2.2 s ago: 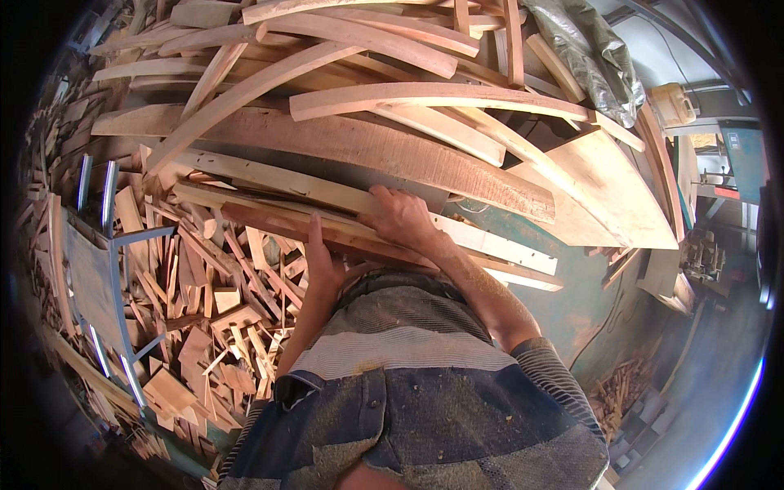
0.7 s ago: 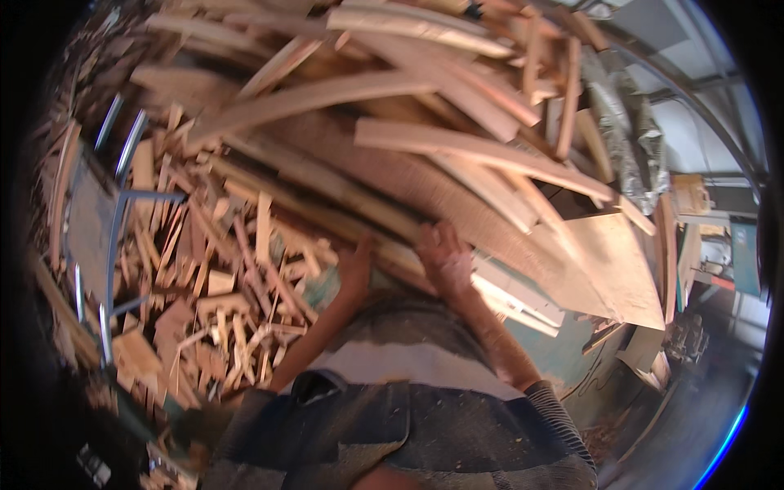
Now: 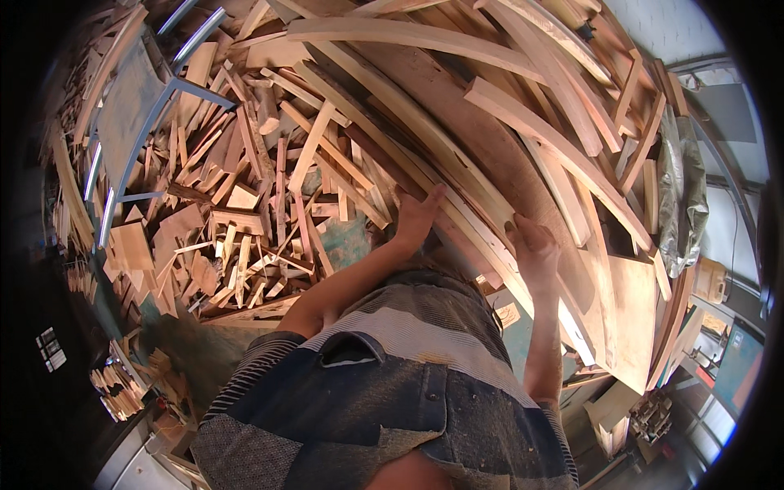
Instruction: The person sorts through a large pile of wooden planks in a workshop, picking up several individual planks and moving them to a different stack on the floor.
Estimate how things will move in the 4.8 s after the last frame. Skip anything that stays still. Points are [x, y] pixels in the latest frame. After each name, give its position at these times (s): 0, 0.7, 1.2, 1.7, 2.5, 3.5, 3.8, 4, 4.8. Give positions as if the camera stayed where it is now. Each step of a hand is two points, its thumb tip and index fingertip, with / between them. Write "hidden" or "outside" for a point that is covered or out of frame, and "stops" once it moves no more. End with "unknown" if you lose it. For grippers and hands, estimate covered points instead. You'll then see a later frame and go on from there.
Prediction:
bundle of wooden planks: [423, 196] [430, 193] [427, 193] [425, 190] [424, 195] [444, 202] [436, 194] [442, 202] [430, 196]
long pale narrow plank: [478, 186] [472, 170] [477, 160] [480, 155] [474, 159] [457, 166] [455, 166] [468, 185] [441, 143]
long pinkish plank: [570, 153] [570, 153] [570, 153] [570, 153] [570, 153] [570, 153] [580, 147] [592, 160] [449, 157]
left hand: [442, 186]/[418, 177] [441, 188]/[423, 180] [438, 189]/[411, 178] [435, 187]/[405, 174] [436, 196]/[415, 195] [450, 209]/[435, 202] [429, 197]/[415, 190] [424, 202]/[418, 191] [417, 191]/[418, 188]
right hand: [513, 230]/[517, 218] [513, 232]/[538, 208] [523, 222]/[546, 200] [520, 207]/[537, 194] [510, 197]/[519, 195] [589, 153]/[599, 141] [602, 190]/[610, 172] [604, 191]/[612, 186] [467, 181]/[474, 150]

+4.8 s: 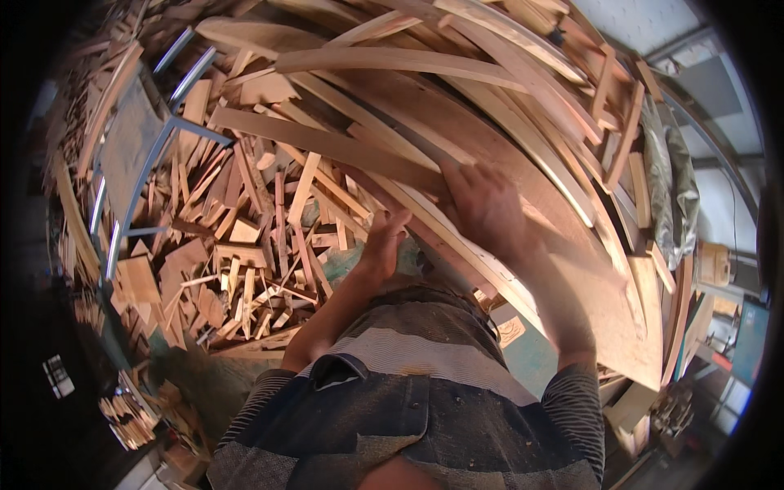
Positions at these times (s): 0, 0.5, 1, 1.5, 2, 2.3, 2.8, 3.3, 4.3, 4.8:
bundle of wooden planks: [416, 218] [436, 223] [425, 218] [414, 204] [418, 205] [427, 210] [424, 209] [409, 212] [420, 210] [416, 209]
long pale narrow plank: [423, 165] [463, 198] [447, 192] [422, 168] [425, 168] [433, 171] [429, 167] [420, 175] [436, 182] [435, 179]
long pinkish plank: [423, 178] [420, 227] [411, 228] [403, 213] [401, 210] [413, 218] [408, 210] [395, 215] hidden hidden
long tan plank: [404, 59] [404, 59] [404, 59] [404, 63] [386, 80] [367, 150] outside [342, 68] [392, 206] hidden
wide pink plank: [527, 76] [527, 76] [527, 76] [527, 76] [527, 76] [527, 76] [527, 76] [527, 76] [505, 94] [476, 79]
left hand: [403, 214]/[405, 211] [407, 216]/[414, 213] [418, 207]/[414, 215] [424, 213]/[419, 228] [427, 212]/[424, 216] [432, 214]/[415, 210] [427, 212]/[427, 221] [411, 212]/[411, 227] [420, 216]/[416, 225] [426, 218]/[417, 236]
right hand: [444, 199]/[447, 168] [419, 246]/[426, 231] [529, 160]/[543, 150] [500, 94]/[508, 73] [463, 90]/[465, 73] [464, 135]/[455, 110] [467, 21]/[463, 1] [387, 81]/[386, 79] [529, 119]/[547, 104] [505, 127]/[506, 111]

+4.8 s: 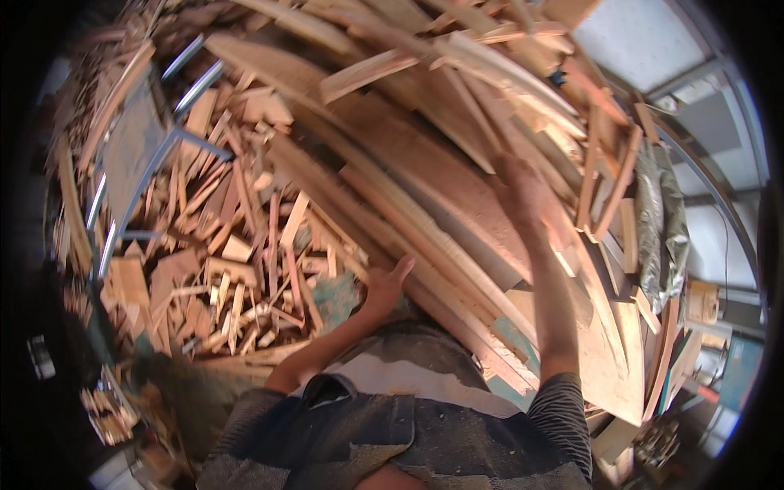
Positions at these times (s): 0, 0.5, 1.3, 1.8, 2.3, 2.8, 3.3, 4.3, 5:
bundle of wooden planks: [402, 252] [409, 262] [403, 257] [406, 257] [410, 260] [407, 262] [407, 263] [420, 258] [415, 261]
long pale narrow plank: [423, 224] [427, 225] [427, 230] [429, 235] [430, 240] [432, 234] [430, 237] [439, 230] [440, 244]
wide pink plank: [472, 129] [413, 246] [425, 264] [426, 263] [419, 261] [417, 263] [418, 260] [433, 258] [426, 263]
narrow salmon-pink plank: [514, 153] [514, 153] [523, 162] [433, 242] [430, 249] [431, 247] [430, 248] [440, 246] [437, 250]
short thin wooden slat: [589, 169] [589, 169] [589, 169] [589, 169] [594, 158] [583, 167] [588, 159] [586, 165] [575, 155]
short orange-brown batten: [619, 184] [619, 184] [619, 184] [619, 184] [619, 184] [626, 176] [606, 147] [602, 171] [595, 157]
left hand: [410, 263]/[401, 278] [415, 261]/[410, 274] [405, 261]/[399, 273] [412, 260]/[407, 263] [400, 259]/[391, 252] [398, 262]/[389, 256] [398, 262]/[389, 256] [416, 257]/[410, 256] [406, 256]/[399, 257]
right hand: [496, 178]/[498, 162] [442, 280]/[447, 266] [529, 206]/[542, 200] [471, 282]/[470, 267] [563, 189]/[572, 180] [595, 206]/[606, 214] [580, 191]/[589, 197] [587, 188]/[594, 194] [568, 182]/[587, 188]

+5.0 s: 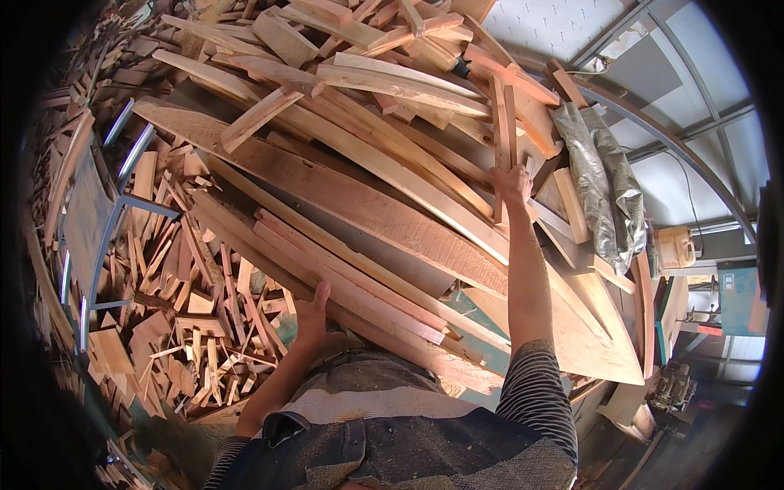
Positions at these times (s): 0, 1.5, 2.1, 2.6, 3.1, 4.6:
bundle of wooden planks: [341, 284] [339, 280] [343, 277] [336, 280] [337, 280] [324, 271]
short thin wooden slat: [499, 141] [341, 240] [360, 253] hidden hidden hidden
short orange-brown batten: [511, 137] [335, 242] [351, 254] [352, 256] [351, 254] [333, 254]
pale rough-edged planks: [404, 83] [404, 83] [404, 83] [390, 78] [386, 86] [274, 282]
left hand: [327, 282]/[328, 282] [337, 282]/[337, 284] [336, 282]/[342, 288] [327, 286]/[314, 286] [326, 287]/[321, 286] [277, 286]/[321, 275]
right hand: [493, 170]/[516, 171] [399, 274]/[390, 261] [403, 264]/[395, 248] [443, 113]/[445, 75] [442, 110]/[440, 80] [336, 319]/[336, 295]

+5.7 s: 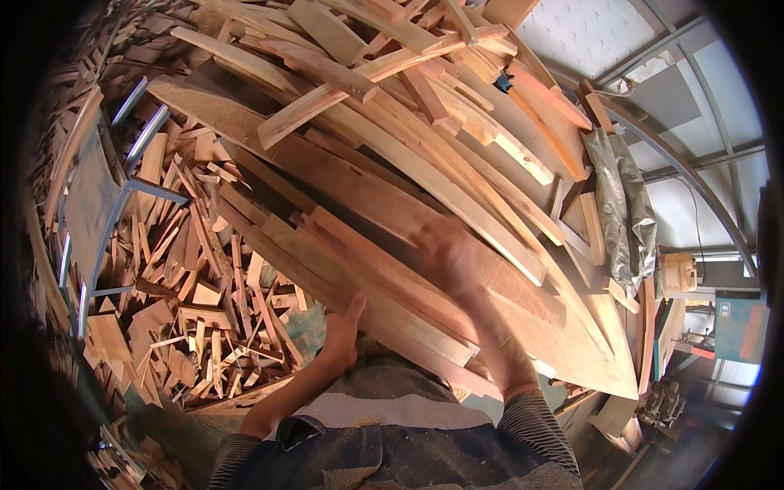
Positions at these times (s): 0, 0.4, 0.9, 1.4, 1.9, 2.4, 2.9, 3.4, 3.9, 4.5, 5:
pale rough-edged planks: [365, 292] [362, 292] [353, 287] [341, 278] [338, 282] [359, 296] [359, 286] [344, 285] [354, 289] [348, 286] [337, 280]
short reddish-brown plank: [325, 70] [325, 70] [325, 70] [345, 88] [393, 229] [382, 271] [384, 280] [373, 280] [390, 277] [384, 278] [379, 280]
long tan square batten: [374, 71] [374, 71] [374, 71] [374, 71] [374, 71] [374, 71] [374, 71] [391, 87] [520, 156] [527, 133] [532, 118]
short yellowish plank: [392, 24] [392, 24] [392, 24] [392, 24] [392, 24] [392, 24] [392, 24] [392, 24] [392, 24] [392, 24] [357, 12]
left hand: [361, 295]/[362, 298] [360, 299]/[356, 300] [366, 302]/[364, 305] [371, 304]/[361, 292] [368, 295]/[368, 294] [365, 295]/[372, 299] [357, 299]/[357, 298] [356, 303]/[357, 302] [364, 296]/[365, 299] [365, 304]/[356, 298] [369, 317]/[369, 314]
right hand: [415, 243]/[417, 229] [426, 109]/[443, 104] [397, 71]/[410, 66] [393, 130]/[400, 116] [478, 322]/[483, 295] [455, 342]/[457, 312] [483, 164]/[493, 148] [363, 103]/[370, 107] [526, 203]/[530, 193] [537, 162]/[548, 154] [391, 34]/[408, 6]

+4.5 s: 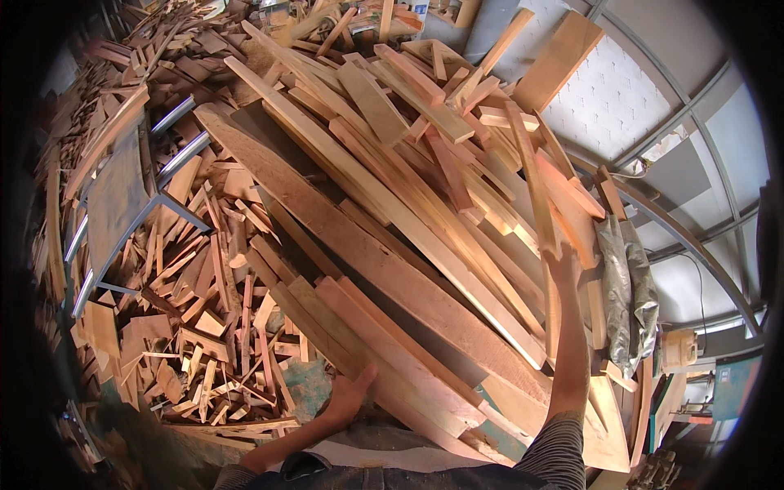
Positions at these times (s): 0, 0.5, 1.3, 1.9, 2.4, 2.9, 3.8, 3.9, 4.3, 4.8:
bundle of wooden planks: [377, 358] [368, 358] [368, 353] [373, 356] [375, 355] [368, 361] [381, 355] [376, 359] [387, 379] [383, 383]
long tan square batten: [541, 220] [547, 205] stops
short yellowish plank: [426, 103] [399, 91] [402, 90] [457, 149] [394, 94] [360, 101] [359, 242] [359, 266] [364, 368] [378, 373]
short wide tan board: [372, 103] [372, 103] [372, 103] [372, 103] [372, 103] [372, 103] [442, 273] [430, 310] [362, 395] [367, 390]
left hand: [373, 370]/[364, 363] [376, 383]/[374, 379] [379, 379]/[374, 377] [373, 380]/[375, 380] [377, 377]/[376, 372] [383, 386]/[378, 377] [379, 367]/[376, 360] [363, 359]/[373, 356] [323, 372]/[360, 357] [349, 372]/[360, 364]
right hand: [548, 251]/[559, 242] [428, 116]/[446, 89] [434, 127]/[438, 96] [492, 198]/[495, 182] [439, 157]/[456, 138] [386, 112]/[404, 104] [487, 325]/[487, 296] [476, 373]/[479, 333] [406, 428]/[425, 393] [480, 399]/[491, 387]

